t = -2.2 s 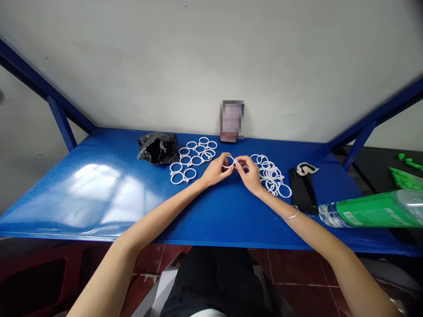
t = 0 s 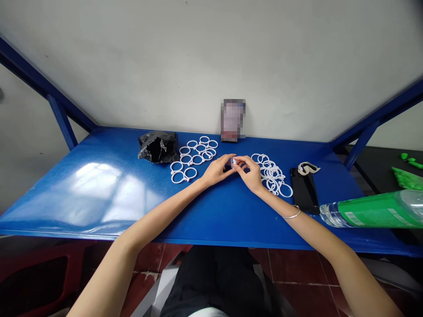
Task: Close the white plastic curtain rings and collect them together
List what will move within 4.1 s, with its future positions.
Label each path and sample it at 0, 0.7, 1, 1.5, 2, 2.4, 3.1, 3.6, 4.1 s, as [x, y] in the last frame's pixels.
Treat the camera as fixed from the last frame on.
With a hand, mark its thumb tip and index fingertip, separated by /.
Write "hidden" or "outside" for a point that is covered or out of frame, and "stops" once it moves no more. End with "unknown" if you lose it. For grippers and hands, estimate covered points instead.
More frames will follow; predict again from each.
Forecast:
left hand: [238, 168]/[237, 156] [237, 168]/[236, 158] [237, 169]/[236, 158] [237, 168]/[237, 156] [234, 164]/[235, 161] [233, 163]/[233, 162] [232, 162]/[233, 163] [232, 163]/[232, 164] [235, 165]/[237, 156]

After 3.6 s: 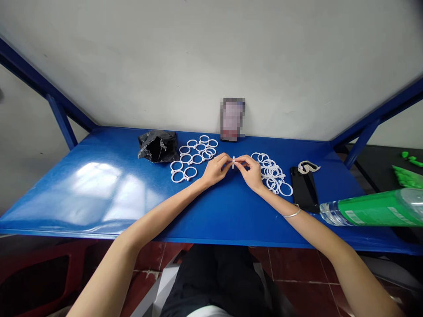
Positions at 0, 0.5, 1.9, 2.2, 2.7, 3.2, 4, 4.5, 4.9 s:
left hand: [233, 162]/[232, 163] [235, 165]/[237, 155] [237, 167]/[237, 158] [237, 167]/[237, 158] [237, 167]/[236, 156] [237, 167]/[236, 156] [236, 166]/[237, 153] [237, 164]/[234, 152] [236, 164]/[232, 151]

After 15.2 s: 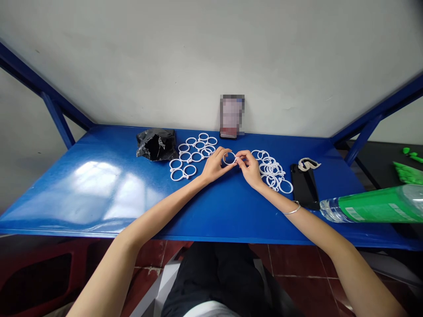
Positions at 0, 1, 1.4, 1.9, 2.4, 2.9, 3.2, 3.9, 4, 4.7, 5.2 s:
left hand: [237, 163]/[232, 153] [229, 153]/[228, 161] [235, 159]/[232, 154] [237, 163]/[233, 153] [238, 164]/[233, 155] [237, 164]/[233, 153] [237, 164]/[232, 150] [234, 160]/[231, 146] [234, 159]/[231, 144] [233, 160]/[233, 144] [234, 162]/[235, 146]

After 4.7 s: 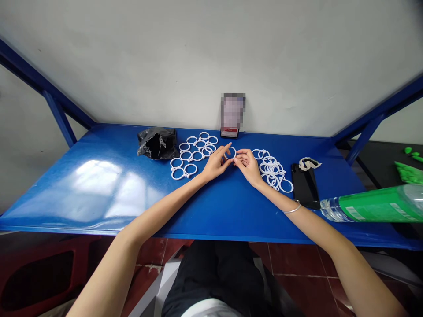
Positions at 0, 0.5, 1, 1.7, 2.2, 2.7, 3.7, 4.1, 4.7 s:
white plastic curtain ring: [230, 153] [232, 155] [231, 154] [228, 156] [216, 149] stops
white plastic curtain ring: [256, 153] [256, 153] [256, 153] [256, 153] [253, 155] [235, 160] [239, 173] [240, 184] [233, 197]
left hand: [234, 159]/[234, 143] [235, 161]/[236, 146] [231, 159]/[232, 149] [230, 161]/[235, 156] [227, 158]/[228, 155] [226, 157]/[229, 151] [239, 166]/[236, 174] [240, 170]/[235, 169] [233, 208]/[246, 196]
right hand: [234, 158]/[237, 154] [235, 156]/[237, 151] [234, 157]/[237, 151] [238, 159]/[233, 154] [236, 161]/[233, 152] [236, 163]/[228, 152] [235, 162]/[235, 156] [236, 161]/[232, 161] [239, 158]/[233, 160]

